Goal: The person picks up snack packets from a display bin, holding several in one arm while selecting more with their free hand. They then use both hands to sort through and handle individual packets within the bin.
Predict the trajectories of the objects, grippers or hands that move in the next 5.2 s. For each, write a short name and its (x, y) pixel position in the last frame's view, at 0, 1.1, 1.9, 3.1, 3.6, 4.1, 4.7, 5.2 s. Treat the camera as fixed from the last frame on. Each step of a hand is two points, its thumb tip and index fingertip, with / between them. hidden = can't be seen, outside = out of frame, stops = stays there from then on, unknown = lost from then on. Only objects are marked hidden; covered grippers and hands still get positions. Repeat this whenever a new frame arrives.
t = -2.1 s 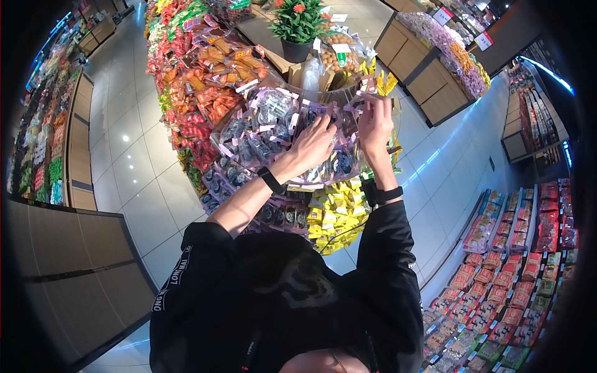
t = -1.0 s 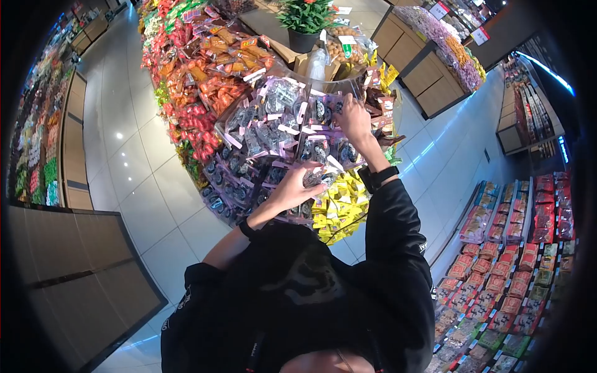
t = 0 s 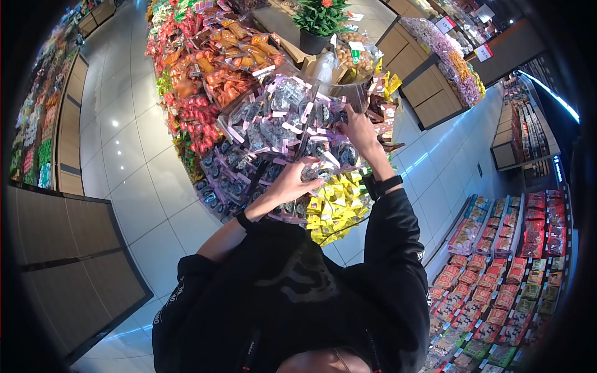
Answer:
clear snack packet with pink ends: (315, 171) (329, 168) (327, 136) hidden hidden hidden hidden hidden
clear snack packet with pink ends: hidden hidden hidden hidden (351, 195) (358, 163) (357, 166) (338, 201)
left hand: (323, 182)/(318, 163) (335, 179)/(332, 162) (323, 154)/(331, 137) (338, 171)/(338, 153) (342, 190)/(342, 174) (339, 171)/(349, 151) (339, 172)/(348, 150) (330, 213)/(330, 209)
right hand: (342, 124)/(349, 108) (357, 160)/(361, 150) (335, 108)/(349, 91) (332, 189)/(340, 181) (341, 193)/(351, 180) (354, 162)/(361, 153) (353, 164)/(359, 155) (349, 190)/(334, 189)

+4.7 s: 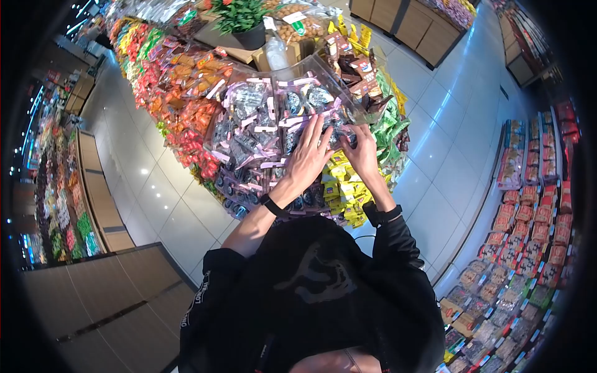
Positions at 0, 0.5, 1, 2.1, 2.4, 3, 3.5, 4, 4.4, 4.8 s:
clear snack packet with pink ends: (349, 139) (336, 184) (335, 115) (315, 90) (312, 89) (316, 89) hidden hidden hidden hidden
clear snack packet with pink ends: hidden hidden hidden hidden hidden hidden (256, 107) (288, 95) (355, 146) (357, 150)
left hand: (331, 152)/(330, 127) (329, 201)/(330, 195) (321, 157)/(315, 146) (316, 121)/(308, 105) (316, 123)/(308, 108) (313, 124)/(307, 108) (280, 168)/(277, 161) (265, 179)/(262, 173) (301, 186)/(300, 174) (310, 185)/(312, 170)
right hand: (343, 139)/(347, 126) (343, 170)/(331, 172) (327, 126)/(343, 106) (319, 96)/(322, 87) (317, 93)/(312, 76) (320, 93)/(313, 75) (256, 115)/(257, 93) (281, 100)/(289, 75) (356, 148)/(360, 134) (346, 154)/(358, 140)

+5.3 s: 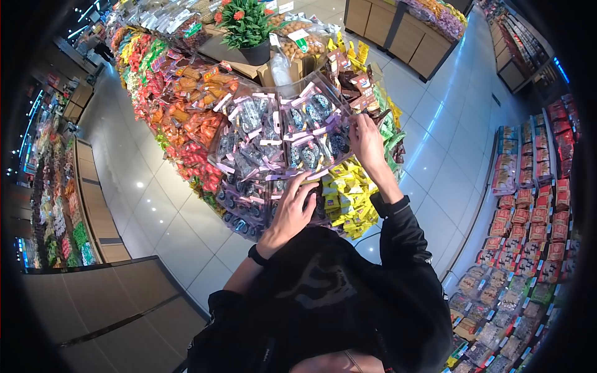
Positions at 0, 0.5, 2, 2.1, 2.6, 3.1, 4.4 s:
left hand: (314, 197)/(316, 185) (317, 201)/(320, 190) (297, 204)/(298, 195) (285, 201)/(285, 195) (266, 207)/(265, 202) (302, 210)/(304, 204) (283, 212)/(284, 207)
right hand: (353, 130)/(353, 119) (345, 129)/(349, 119) (325, 137)/(332, 130) (296, 155)/(303, 140) (304, 140)/(313, 127) (351, 138)/(358, 130) (307, 100)/(294, 87)

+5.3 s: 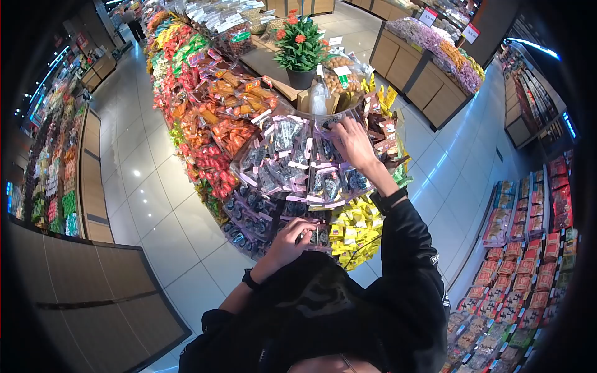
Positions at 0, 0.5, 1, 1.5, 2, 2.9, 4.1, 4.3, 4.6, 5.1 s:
clear snack packet with pink ends: hidden (304, 150) (310, 159) (327, 156) (331, 151) (320, 166) stops
left hand: (310, 233)/(313, 229) (298, 230)/(300, 225) (290, 228)/(291, 221) (300, 230)/(302, 226) (301, 229)/(304, 224) (301, 227)/(304, 221) unknown
right hand: (338, 140)/(334, 128) (302, 155)/(313, 137) (312, 160)/(315, 149) (330, 169)/(321, 160) (325, 169)/(320, 153) (320, 181)/(323, 163) (313, 178)/(317, 150) (315, 181)/(317, 152) (312, 188)/(316, 158) (297, 181)/(303, 179)

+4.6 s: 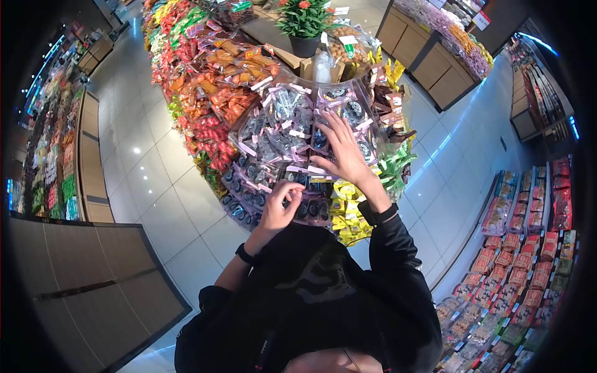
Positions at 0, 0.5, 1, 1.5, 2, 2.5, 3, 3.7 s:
clear snack packet with pink ends: (295, 146) (302, 145) (353, 125) (336, 127) (341, 123) stops
clear snack packet with pink ends: (285, 105) (285, 105) (285, 105) (285, 105) (285, 105) (283, 99) (360, 105) (368, 128)
left hand: (299, 194)/(302, 188) (284, 179)/(286, 174) (323, 153)/(326, 134) (323, 150)/(326, 133) (294, 157)/(292, 146) (275, 165)/(273, 156) (328, 166)/(332, 145) (345, 161)/(346, 142)
right hand: (314, 155)/(319, 123) (298, 148)/(304, 145) (351, 143)/(356, 138) (345, 152)/(347, 144) (325, 143)/(327, 130) (281, 118)/(294, 92) (366, 114)/(367, 104) (360, 127)/(368, 125)

